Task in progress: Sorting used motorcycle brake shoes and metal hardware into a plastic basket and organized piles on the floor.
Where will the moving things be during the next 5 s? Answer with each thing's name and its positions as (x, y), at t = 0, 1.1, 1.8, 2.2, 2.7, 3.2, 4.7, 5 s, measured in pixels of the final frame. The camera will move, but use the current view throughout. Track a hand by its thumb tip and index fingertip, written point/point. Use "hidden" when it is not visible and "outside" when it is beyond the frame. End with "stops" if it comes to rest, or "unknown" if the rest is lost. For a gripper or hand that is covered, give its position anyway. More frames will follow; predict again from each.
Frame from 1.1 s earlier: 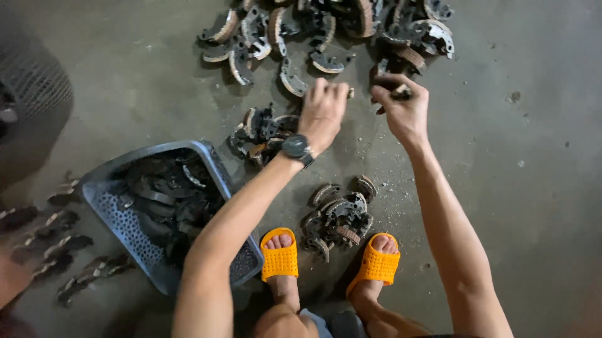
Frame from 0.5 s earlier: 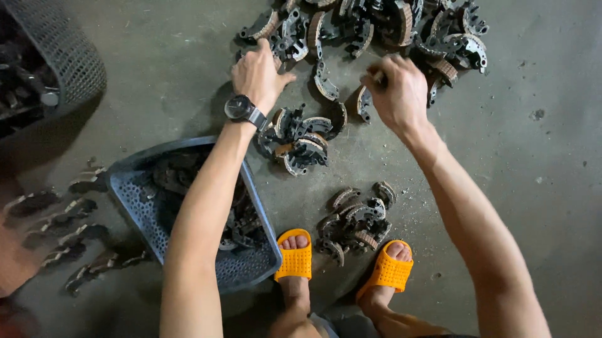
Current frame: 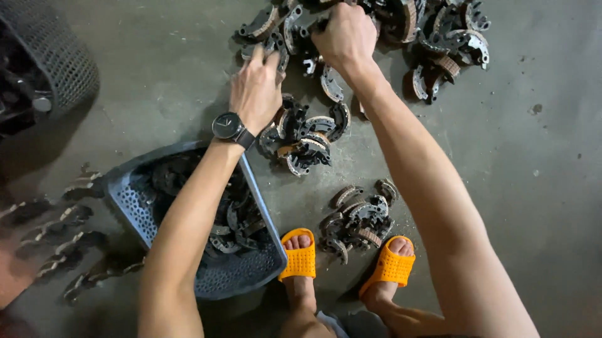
bunch of dark and silver brake shoes: (322, 25) (405, 188) (409, 201) (416, 203) (405, 203) stops
gray brake shoe with worn lining: (275, 52) (341, 142) (402, 222) (399, 208) hidden hidden hidden hidden
brake shoe with reddish lining: (262, 23) (262, 23) (262, 23) (264, 29) (262, 58) stops
gray brake shoe with pale edge: hidden hidden hidden hidden outside outside (311, 39) (311, 39)
dark brake shoe with brown lining: hidden hidden hidden outside outside outside (342, 87) (288, 150)
left hand: (274, 76)/(279, 64) (349, 162)/(348, 160) (397, 246)/(408, 234) (256, 60)/(253, 47) (267, 20)/(257, 18) outside (336, 94)/(334, 103) (358, 56)/(350, 62)
right hand: (325, 32)/(332, 34) (429, 203)/(427, 199) (413, 230)/(423, 204) (421, 219)/(418, 199) (396, 197)/(392, 184) (376, 209)/(371, 198) (391, 195)/(383, 188) (390, 194)/(383, 188)

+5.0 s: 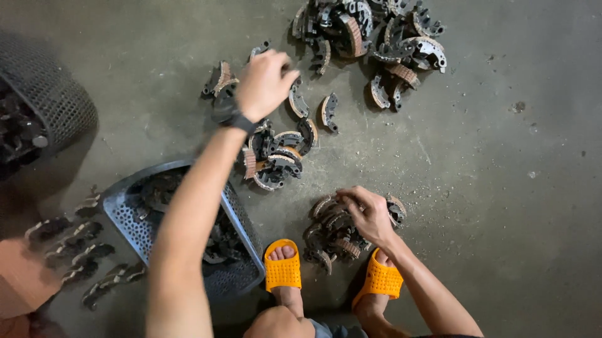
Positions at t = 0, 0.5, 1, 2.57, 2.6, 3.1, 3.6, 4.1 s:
silver-gray brake shoe: (322, 56) (324, 82) (365, 162) (385, 180) (383, 181) (388, 186) (400, 195) (421, 215)
brake shoe with ribbed copper-colored lining: (352, 35) (352, 35) (352, 35) hidden hidden (286, 96) (254, 120) (254, 120)
left hand: (298, 70)/(293, 76) (315, 70)/(323, 85) (319, 38)/(301, 8) (343, 39)/(341, 19) (349, 30)/(351, 6) (298, 79)/(287, 67) unknown
right hand: (347, 199)/(338, 193) (363, 171)/(364, 158) (352, 166)/(351, 152) (383, 168)/(378, 155) (383, 170)/(378, 157) (385, 177)/(382, 163) (389, 192)/(393, 176) (419, 220)/(425, 199)

